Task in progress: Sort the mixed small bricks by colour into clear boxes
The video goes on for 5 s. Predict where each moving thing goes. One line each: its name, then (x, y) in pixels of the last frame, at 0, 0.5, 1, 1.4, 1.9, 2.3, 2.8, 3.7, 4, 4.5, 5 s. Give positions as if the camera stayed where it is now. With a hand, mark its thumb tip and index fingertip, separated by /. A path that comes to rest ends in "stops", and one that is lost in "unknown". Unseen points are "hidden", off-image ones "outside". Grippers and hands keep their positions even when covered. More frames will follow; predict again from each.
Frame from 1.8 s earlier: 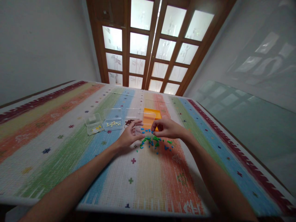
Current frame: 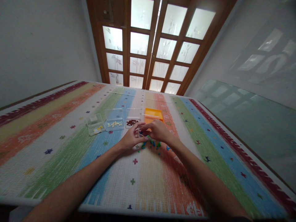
pinch of small blue bricks: hidden hidden hidden hidden hidden hidden hidden hidden (156, 136) (150, 134) hidden
right hand: (144, 133)/(139, 132) (151, 131)/(146, 130) (148, 133)/(146, 134) (148, 132)/(144, 132) (160, 144)/(161, 145) (154, 148)/(153, 144) (157, 146)/(155, 145) (157, 144)/(156, 145) (157, 137)/(159, 138) (152, 134)/(152, 134) (151, 132)/(150, 133)

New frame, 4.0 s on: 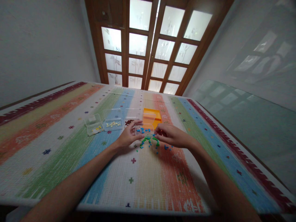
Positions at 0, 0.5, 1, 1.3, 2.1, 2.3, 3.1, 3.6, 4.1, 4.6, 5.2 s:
pinch of small blue bricks: (154, 135) (148, 133) hidden hidden hidden hidden hidden hidden hidden hidden hidden
right hand: (155, 137)/(156, 137) (150, 133)/(150, 134) (149, 131)/(148, 133) (150, 131)/(150, 133) (155, 136)/(149, 138) (155, 137)/(149, 140) (163, 136)/(159, 138) (162, 142)/(160, 141) (162, 143)/(162, 142) (157, 135)/(155, 134) (149, 138)/(149, 138)

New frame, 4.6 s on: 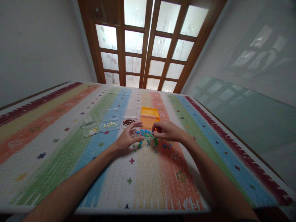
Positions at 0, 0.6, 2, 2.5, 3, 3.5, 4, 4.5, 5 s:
right hand: (155, 134)/(153, 133) (148, 137)/(147, 137) (162, 140)/(158, 142) (159, 142)/(157, 143) (159, 142)/(158, 143) (158, 142)/(157, 143) (157, 143)/(154, 144) (156, 142)/(154, 144) (158, 142)/(156, 143)

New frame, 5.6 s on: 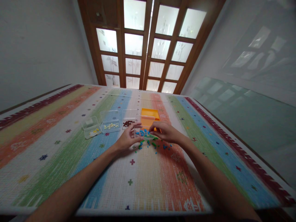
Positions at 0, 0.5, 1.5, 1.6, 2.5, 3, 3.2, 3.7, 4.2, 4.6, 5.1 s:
handful of small blue bricks: hidden hidden hidden hidden (165, 147) (165, 147) (165, 147) (166, 144) (167, 141) hidden hidden
right hand: (152, 133)/(150, 134) (150, 135)/(147, 136) (153, 136)/(151, 136) (154, 135)/(152, 138) (166, 149)/(163, 147) (166, 148)/(162, 148) (166, 147)/(161, 148) (165, 146)/(163, 148) (164, 143)/(163, 144) (148, 134)/(146, 135) (143, 139)/(140, 141)

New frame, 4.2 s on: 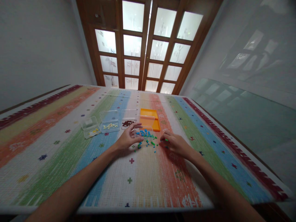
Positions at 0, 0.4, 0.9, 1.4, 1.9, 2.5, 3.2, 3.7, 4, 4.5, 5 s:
handful of small blue bricks: (166, 141) hidden hidden hidden (147, 133) (147, 133) (146, 132) hidden hidden hidden hidden
right hand: (162, 142)/(161, 143) (146, 133)/(144, 135) (142, 138)/(139, 140) (139, 133)/(134, 132) (141, 133)/(135, 132) (140, 133)/(135, 132) (140, 133)/(135, 131) (141, 134)/(139, 134) (143, 131)/(137, 130) (167, 143)/(165, 142) (168, 148)/(165, 147)

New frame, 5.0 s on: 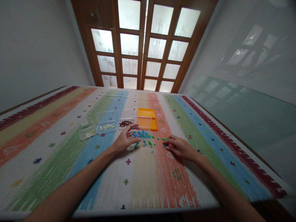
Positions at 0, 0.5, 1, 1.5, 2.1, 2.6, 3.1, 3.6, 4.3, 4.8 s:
few small blue bricks: (165, 147) (165, 146) (164, 146) (162, 141) (146, 134) hidden hidden hidden hidden hidden
right hand: (166, 147)/(163, 146) (166, 148)/(163, 147) (166, 148)/(165, 148) (163, 143)/(163, 143) (144, 138)/(144, 137) (141, 137)/(140, 136) (142, 136)/(139, 134) (162, 136)/(161, 138) (159, 137)/(158, 139) (152, 136)/(150, 136)

